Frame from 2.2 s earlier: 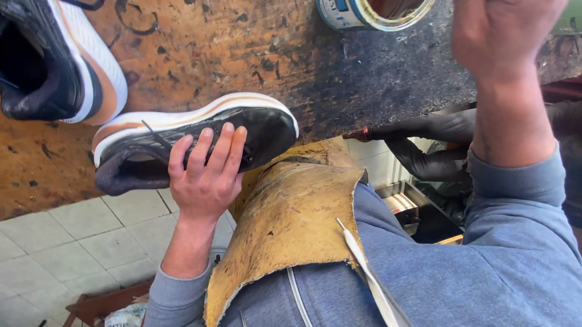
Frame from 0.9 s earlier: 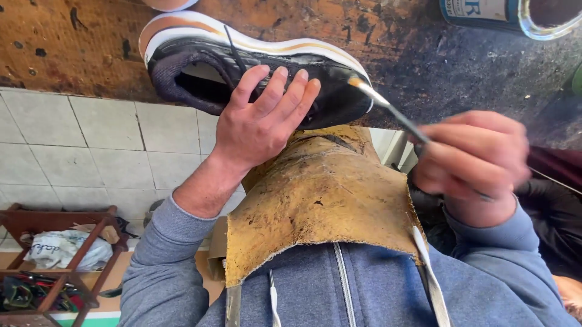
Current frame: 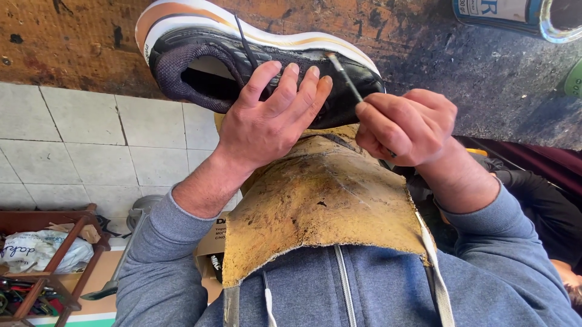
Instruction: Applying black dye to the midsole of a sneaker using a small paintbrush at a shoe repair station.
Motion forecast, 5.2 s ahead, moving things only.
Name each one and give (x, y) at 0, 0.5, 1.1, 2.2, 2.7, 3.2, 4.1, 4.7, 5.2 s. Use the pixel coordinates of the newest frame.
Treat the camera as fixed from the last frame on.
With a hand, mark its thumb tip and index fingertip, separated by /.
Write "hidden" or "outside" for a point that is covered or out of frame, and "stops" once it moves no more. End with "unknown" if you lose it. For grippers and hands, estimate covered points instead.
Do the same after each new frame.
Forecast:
black sneaker with white and tan sole: (257, 67) (260, 67) (262, 66) (266, 65) (266, 65) (268, 64) stops
small dark-handled paintbrush: (360, 102) (353, 100) (365, 103) (395, 73) (398, 75) (375, 80) (354, 77) (372, 78) (380, 95)
right hand: (371, 120)/(361, 107) (361, 124)/(352, 107) (369, 123)/(359, 111) (388, 72)/(378, 69) (393, 72)/(384, 71) (381, 82)/(368, 80) (367, 85)/(352, 79) (372, 77)/(358, 75) (383, 102)/(371, 96)

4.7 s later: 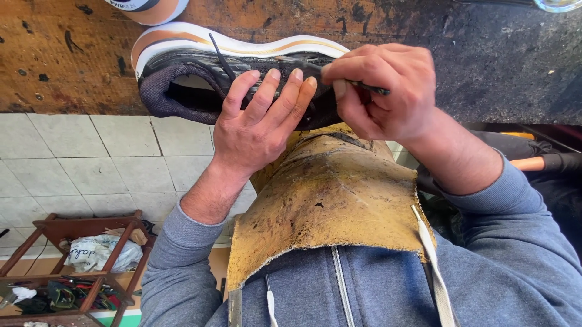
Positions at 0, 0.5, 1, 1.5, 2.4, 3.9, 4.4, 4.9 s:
black sneaker with white and tan sole: (250, 74) (248, 75) (251, 75) (251, 74) (270, 82) (268, 61) (256, 67) (252, 71)
small dark-handled paintbrush: (341, 77) (352, 93) (343, 90) (413, 91) hidden (449, 48) stops
left hand: (297, 105)/(311, 82) (297, 104)/(311, 81) (299, 101)/(311, 80) (297, 100)/(311, 80) (306, 110)/(312, 80) (317, 94)/(311, 58) (299, 92)/(305, 61) (294, 94)/(311, 66)
right hand: (341, 76)/(327, 75) (358, 99)/(345, 94) (351, 98)/(339, 90) (425, 97)/(405, 96) (432, 57)/(459, 71) unknown

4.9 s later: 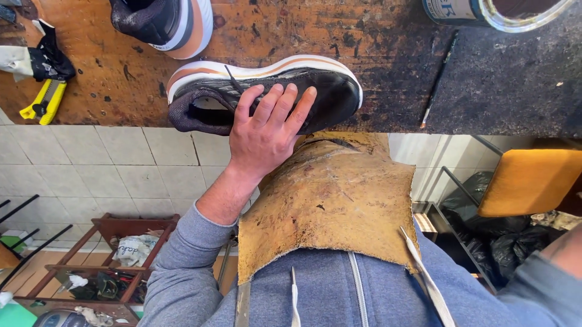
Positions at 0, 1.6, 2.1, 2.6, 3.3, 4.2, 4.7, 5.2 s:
black sneaker with white and tan sole: (264, 95) (261, 93) (257, 93) (250, 95) (246, 95) stops
thin metal awl with dark handle: hidden hidden hidden (466, 88) (332, 79) (319, 78) (327, 79) (322, 76)
left hand: (300, 113)/(311, 91) (291, 108)/(312, 88) (297, 110)/(311, 89) (288, 106)/(304, 91) stops

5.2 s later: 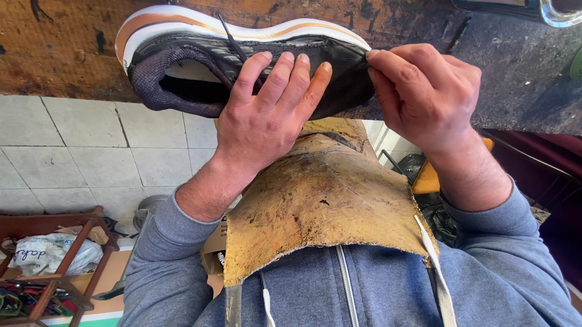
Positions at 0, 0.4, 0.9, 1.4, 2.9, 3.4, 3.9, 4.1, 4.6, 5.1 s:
black sneaker with white and tan sole: (246, 65) (249, 65) (249, 64) (251, 63) (269, 69) (283, 70) (314, 59) (330, 66) (325, 90) (336, 103)
thin metal awl with dark handle: (364, 53) (379, 56) (374, 55) (374, 53) (405, 57) (484, 81) (491, 73) stops
left hand: (306, 92)/(325, 67) (307, 91)/(325, 67) (307, 90)/(325, 66) (307, 89)/(326, 65) (304, 92)/(330, 69) (239, 111)/(252, 39) (269, 100)/(246, 84) (295, 109)/(267, 99) (302, 176)/(283, 153) (328, 127)/(349, 120)
right hand: (375, 62)/(375, 56) (395, 58)/(393, 58) (387, 65)/(370, 68) (391, 63)/(368, 66) (411, 61)/(412, 60) (506, 72)/(488, 78) (413, 110)/(432, 87) (327, 164)/(350, 81) (364, 157)/(383, 59) (383, 149)/(365, 75)

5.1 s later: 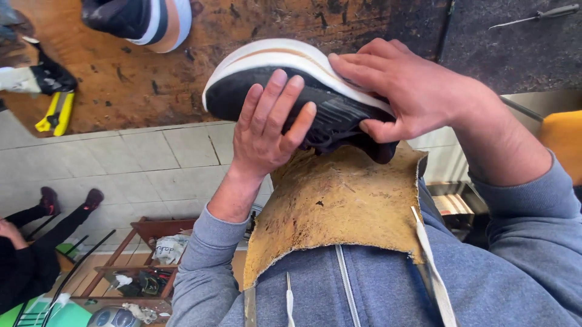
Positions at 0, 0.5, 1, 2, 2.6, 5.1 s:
black sneaker with white and tan sole: (300, 94) (296, 84) (298, 80) (304, 77) (305, 76) (307, 80)
left hand: (297, 116)/(309, 106) (312, 99)/(319, 93) (314, 95)/(319, 92) (312, 91)/(320, 85) (308, 90)/(320, 82) (329, 102)/(336, 98)
right hand: (362, 129)/(328, 62) (362, 131)/(357, 93) (356, 161)/(352, 92) (367, 125)/(360, 101) (367, 124)/(362, 94) unknown

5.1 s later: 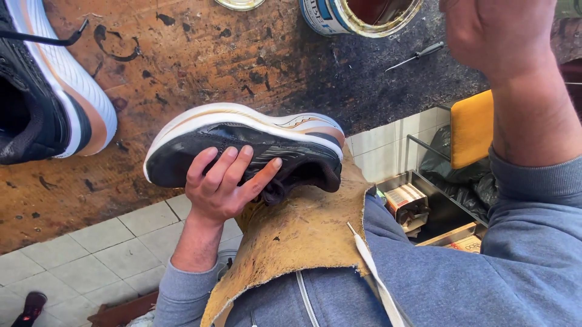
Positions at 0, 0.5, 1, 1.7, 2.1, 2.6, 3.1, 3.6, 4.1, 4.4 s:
black sneaker with white and tan sole: (246, 150) (243, 150) (232, 150) (227, 153) stops
small dark-handled paintbrush: hidden hidden hidden (338, 163) (335, 169) (334, 174) (332, 174) (325, 174) (315, 159) (324, 160)
left hand: (271, 163)/(276, 160) (261, 171)/(278, 160) (261, 162)/(269, 157) (257, 169)/(268, 163) stops

